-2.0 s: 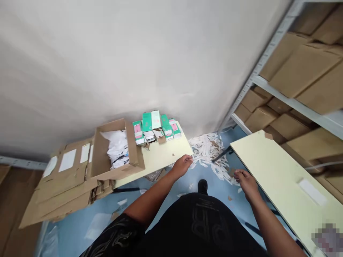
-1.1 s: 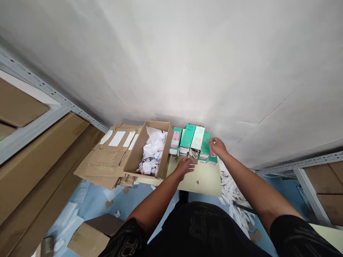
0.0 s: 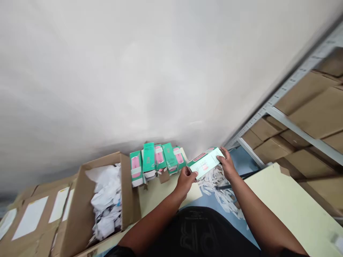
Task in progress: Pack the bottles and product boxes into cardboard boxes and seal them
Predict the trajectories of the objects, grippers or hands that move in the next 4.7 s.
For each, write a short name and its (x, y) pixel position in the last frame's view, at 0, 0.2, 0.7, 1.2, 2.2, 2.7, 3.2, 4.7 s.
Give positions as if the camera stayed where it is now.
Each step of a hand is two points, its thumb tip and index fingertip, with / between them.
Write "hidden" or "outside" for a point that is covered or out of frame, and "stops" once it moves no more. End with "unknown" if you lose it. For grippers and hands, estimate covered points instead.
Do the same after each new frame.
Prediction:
green and white product box: (206, 163) (233, 172) (288, 192) (297, 190) (307, 201) (302, 197) (291, 195) (304, 188)
white bottle: hidden hidden hidden hidden (310, 201) (304, 198) (342, 189) outside
left hand: (198, 171)/(192, 171) (224, 171)/(219, 169) (297, 196)/(291, 176) (299, 194)/(302, 182) (314, 199)/(318, 198) (309, 203)/(302, 194) (338, 186)/outside outside
right hand: (217, 156)/(220, 148) (249, 174)/(247, 165) (293, 207)/(286, 196) (290, 196)/(302, 193) (304, 210)/(305, 197) (302, 208)/(303, 195) (296, 200)/(304, 195) outside/(333, 188)

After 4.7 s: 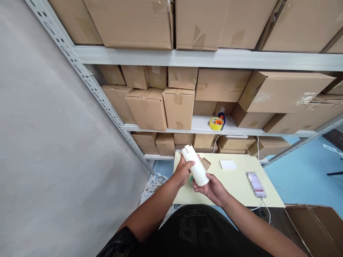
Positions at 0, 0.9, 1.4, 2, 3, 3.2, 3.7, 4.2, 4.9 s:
green and white product box: (192, 181) (192, 181) (192, 181) (192, 181) (200, 171) (202, 172) stops
white bottle: (195, 166) (188, 167) (196, 169) (209, 164) (202, 172) (204, 174) (203, 172) hidden hidden
left hand: (196, 161)/(192, 152) (190, 162)/(188, 156) (200, 170)/(200, 159) (199, 160)/(201, 159) (195, 170)/(196, 172) (197, 170)/(197, 173) (201, 174)/(200, 172) (200, 174)/(201, 164) (200, 179)/(202, 175)
right hand: (206, 172)/(197, 171) (191, 181)/(193, 174) (213, 160)/(209, 150) (213, 159)/(217, 147) (204, 179)/(201, 168) (204, 180)/(204, 169) (204, 177)/(207, 173) (206, 178)/(207, 170) (206, 179)/(205, 171)

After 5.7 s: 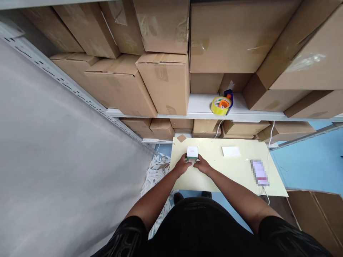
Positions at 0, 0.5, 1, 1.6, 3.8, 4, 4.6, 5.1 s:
green and white product box: (192, 155) (185, 145) stops
blue and orange tape dispenser with yellow tape: (222, 104) (222, 104) (221, 105) (236, 145) hidden hidden hidden hidden
left hand: (192, 164)/(190, 154) (183, 153)/(180, 145) (168, 180)/(169, 179) (170, 183)/(171, 182) unknown
right hand: (194, 166)/(194, 154) (188, 153)/(192, 145) (227, 103)/(235, 102) (237, 150)/(240, 148) outside outside unknown

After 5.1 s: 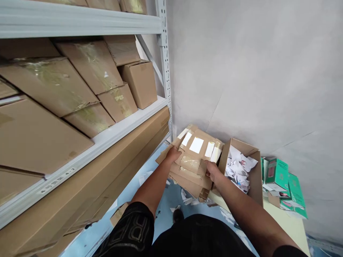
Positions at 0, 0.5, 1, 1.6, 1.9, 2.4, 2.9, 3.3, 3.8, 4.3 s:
small cardboard box with white labels: (194, 151) (196, 151) (242, 165) (315, 226) outside outside hidden hidden hidden hidden
left hand: (180, 153)/(179, 150) (182, 158)/(181, 158) (245, 180)/(229, 168) (312, 232)/(304, 224) outside outside unknown

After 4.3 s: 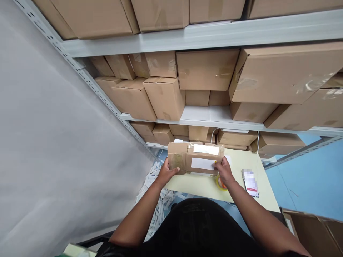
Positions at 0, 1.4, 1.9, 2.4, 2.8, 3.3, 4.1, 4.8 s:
small cardboard box with white labels: (196, 158) (197, 170) (194, 173) (192, 173) (193, 174) (194, 173) (194, 177) (194, 178)
left hand: (179, 168)/(175, 158) (179, 164)/(181, 158) (182, 169)/(181, 161) (180, 169)/(180, 163) (181, 175)/(183, 160) (183, 184)/(182, 162) (184, 173)/(181, 157) (184, 172)/(185, 165)
right hand: (214, 164)/(214, 158) (213, 170)/(212, 173) (206, 171)/(208, 174) (205, 174)/(206, 177) (206, 173)/(208, 174) (208, 168)/(208, 170) (205, 176)/(205, 169) (205, 177)/(209, 172)

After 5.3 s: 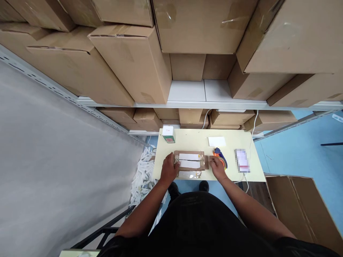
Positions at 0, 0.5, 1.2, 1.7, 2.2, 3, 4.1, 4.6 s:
blue and orange tape dispenser with yellow tape: (221, 158) (219, 156) (206, 167) (199, 163) (195, 161) (197, 159) (220, 169) (222, 165)
left hand: (179, 163)/(175, 153) (191, 175)/(193, 174) (192, 166)/(192, 169) (163, 161)/(163, 166) (172, 160)/(173, 160) (189, 170)/(184, 151) (189, 169)/(184, 150) (179, 157)/(174, 151)
right hand: (210, 160)/(210, 157) (222, 158)/(223, 155) (210, 172)/(206, 159) (204, 170)/(201, 157) (200, 166)/(200, 157) (203, 165)/(200, 154) (219, 169)/(218, 165) (224, 164)/(224, 163)

